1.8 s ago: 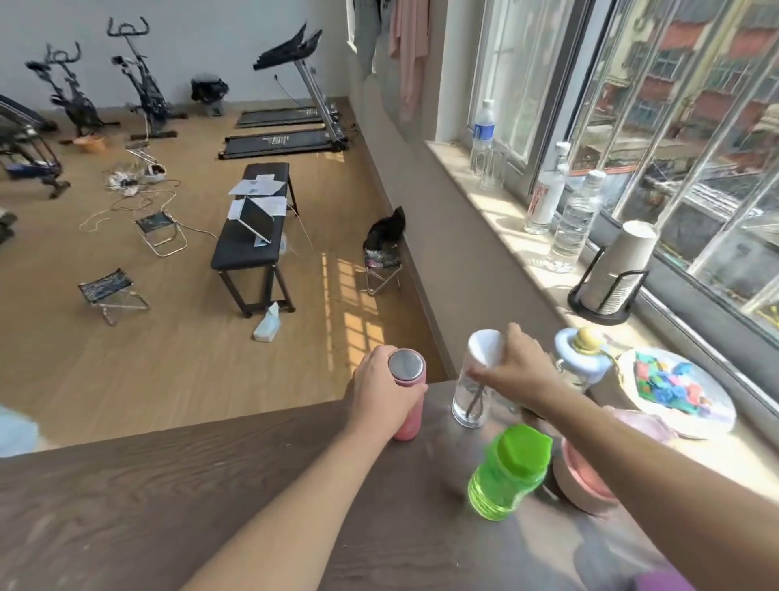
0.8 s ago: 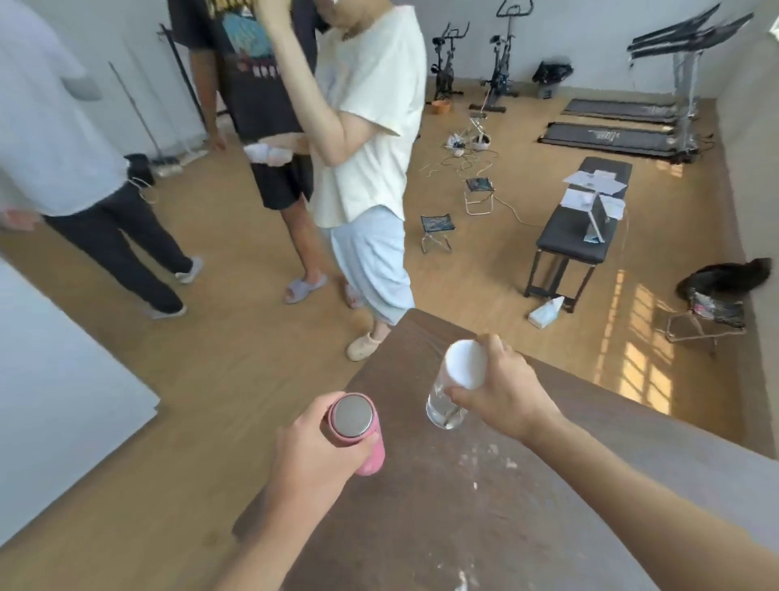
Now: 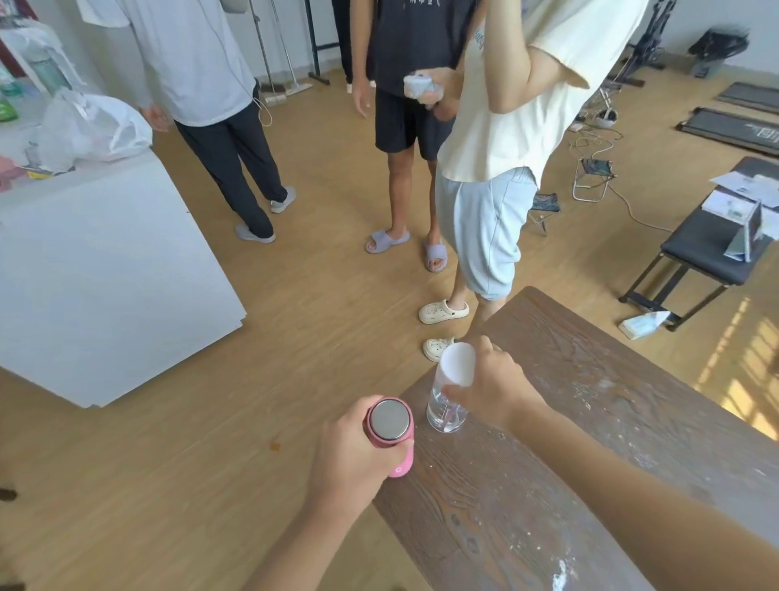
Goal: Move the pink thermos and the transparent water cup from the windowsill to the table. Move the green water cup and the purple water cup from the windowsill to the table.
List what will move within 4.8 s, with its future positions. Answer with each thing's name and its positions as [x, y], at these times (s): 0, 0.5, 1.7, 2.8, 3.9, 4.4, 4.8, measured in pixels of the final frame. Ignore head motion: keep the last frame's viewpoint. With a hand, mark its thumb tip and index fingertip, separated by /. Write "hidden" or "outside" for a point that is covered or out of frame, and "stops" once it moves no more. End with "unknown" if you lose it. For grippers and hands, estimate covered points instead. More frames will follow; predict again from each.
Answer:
green water bottle: outside outside outside outside [515, 335] [513, 346] [515, 345]
translucent purple water bottle: outside outside outside outside [545, 314] [546, 304] [552, 304]
left hand: [406, 445]/[395, 408] [404, 443]/[395, 401] outside outside [524, 339]/[532, 306] [517, 350]/[528, 318] [519, 353]/[529, 312]

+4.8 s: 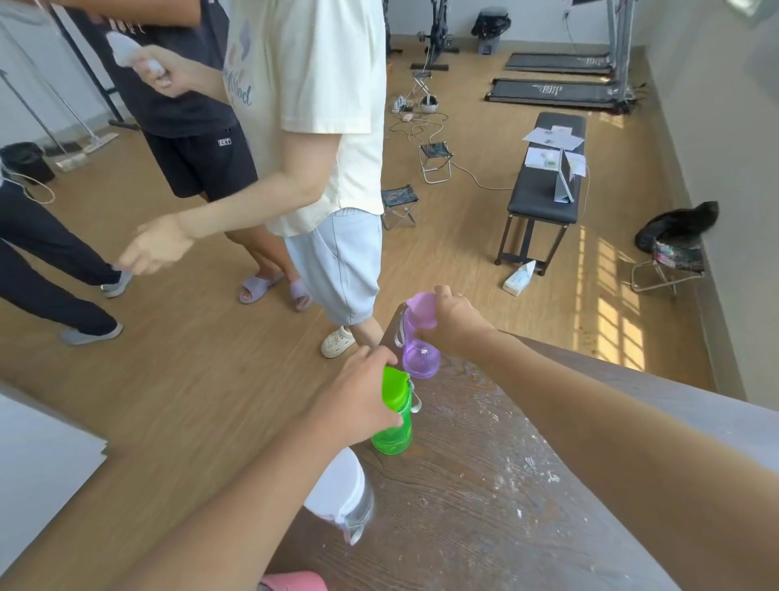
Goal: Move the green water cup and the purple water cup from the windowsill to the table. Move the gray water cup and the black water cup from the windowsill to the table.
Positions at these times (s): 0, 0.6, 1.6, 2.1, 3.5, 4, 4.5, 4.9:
black water jug: hidden hidden hidden hidden [555, 560] [429, 538] stops
left hand: [401, 418]/[398, 360] [725, 466]/[713, 396] unknown
right hand: [417, 332]/[439, 300] outside unknown

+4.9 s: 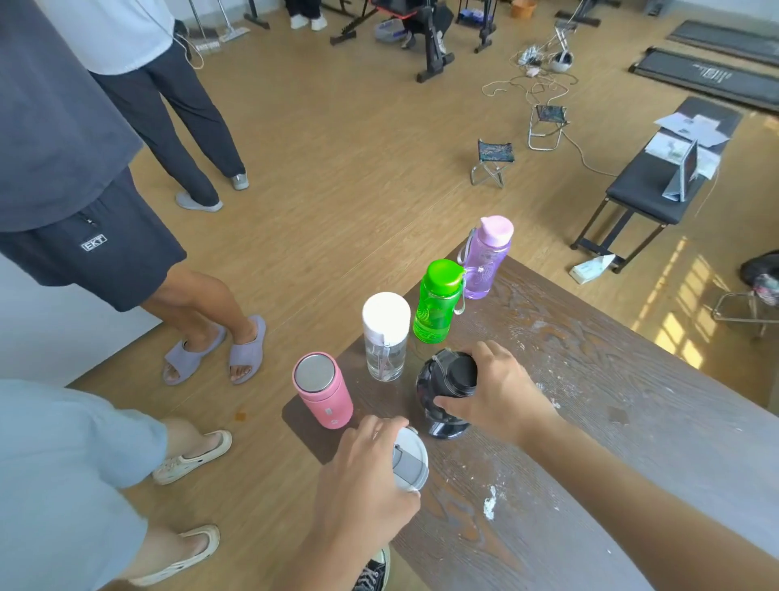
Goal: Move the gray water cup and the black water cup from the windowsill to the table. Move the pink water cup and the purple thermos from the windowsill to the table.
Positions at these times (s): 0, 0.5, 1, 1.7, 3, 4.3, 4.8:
pale pink water jug with strap: outside outside outside outside outside [515, 351] [514, 351]
purple thermos with steel lid: outside outside outside outside outside [535, 288] [538, 285]
left hand: [412, 484]/[412, 414] [461, 489]/[417, 387] outside outside outside [533, 350]/[542, 306] [560, 347]/[555, 279]
right hand: [435, 397]/[458, 350] [462, 426]/[491, 352] outside outside outside [545, 271]/[567, 257] [551, 288]/[597, 245]

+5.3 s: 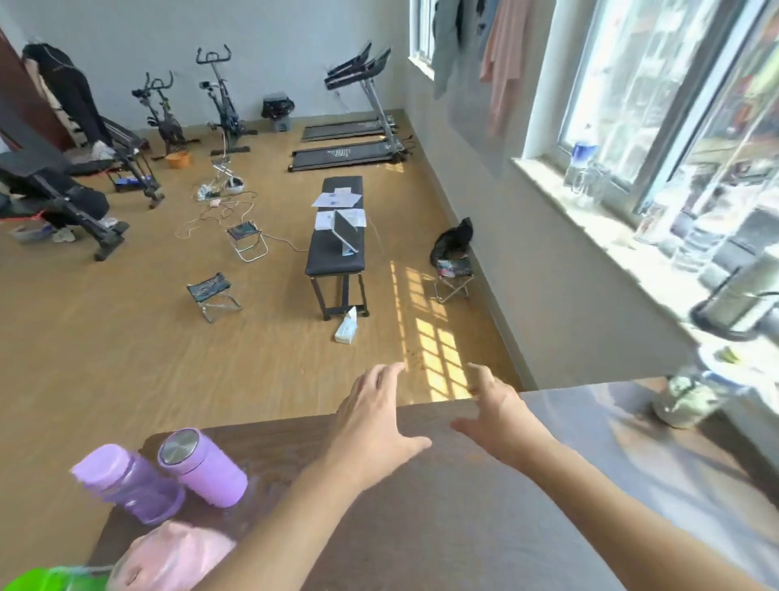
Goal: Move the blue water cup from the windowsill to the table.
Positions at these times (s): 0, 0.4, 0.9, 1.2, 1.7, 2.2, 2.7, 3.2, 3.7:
blue-lidded cup with yellow knob: [700, 386] [700, 386] [713, 385] [700, 394] [500, 454] outside outside outside outside
left hand: [434, 431]/[406, 353] [671, 403]/[638, 340] [740, 393]/[717, 344] [742, 409]/[717, 360] [527, 487]/[498, 418] outside outside outside outside
right hand: [448, 423]/[468, 364] [674, 410]/[694, 390] [735, 392]/[747, 364] [724, 409]/[730, 373] [528, 488]/[517, 430] outside outside outside outside

